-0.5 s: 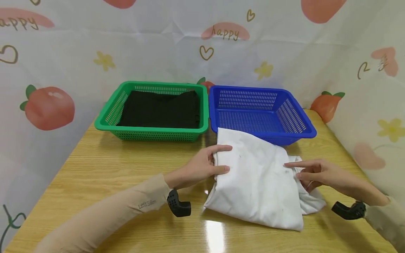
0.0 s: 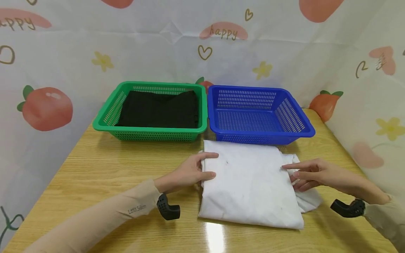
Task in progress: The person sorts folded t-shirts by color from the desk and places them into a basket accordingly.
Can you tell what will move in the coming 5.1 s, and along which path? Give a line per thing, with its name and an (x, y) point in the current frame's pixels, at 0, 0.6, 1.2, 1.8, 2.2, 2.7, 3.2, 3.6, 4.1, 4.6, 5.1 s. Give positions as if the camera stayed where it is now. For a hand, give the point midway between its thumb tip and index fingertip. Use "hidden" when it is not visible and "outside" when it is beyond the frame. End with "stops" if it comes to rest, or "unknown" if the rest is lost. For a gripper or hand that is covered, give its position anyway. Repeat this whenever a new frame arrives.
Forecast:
folded white t-shirt with small stain: (249, 184) (249, 184) (256, 177) (272, 106) (263, 97) (255, 119) stops
wrinkled folded white t-shirt: (308, 197) (308, 197) (308, 197) (308, 197) (308, 197) (308, 197) (308, 197) (308, 197) (308, 197) (271, 188) (271, 186)
left hand: (216, 166) (218, 169) (220, 160) (234, 92) (230, 88) (231, 111) (240, 124) (232, 154) (222, 167) (241, 179) (237, 176)
right hand: (291, 173) (280, 172) (292, 159) (312, 92) (293, 87) (276, 116) (297, 115) (318, 139) (309, 163) (295, 171) (293, 172)

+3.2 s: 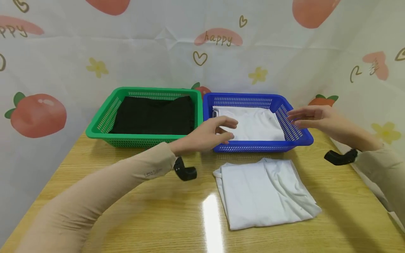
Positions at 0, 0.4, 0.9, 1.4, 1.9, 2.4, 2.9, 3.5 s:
wrinkled folded white t-shirt: (265, 194) (265, 194) (265, 194) (267, 195) (267, 193) (271, 189) (267, 127) (253, 127)
left hand: (234, 130) (227, 160) (217, 174) (237, 186) (232, 183) (232, 180) (231, 115) (231, 115)
right hand: (292, 120) (314, 144) (306, 168) (292, 177) (290, 178) (300, 173) (301, 118) (280, 115)

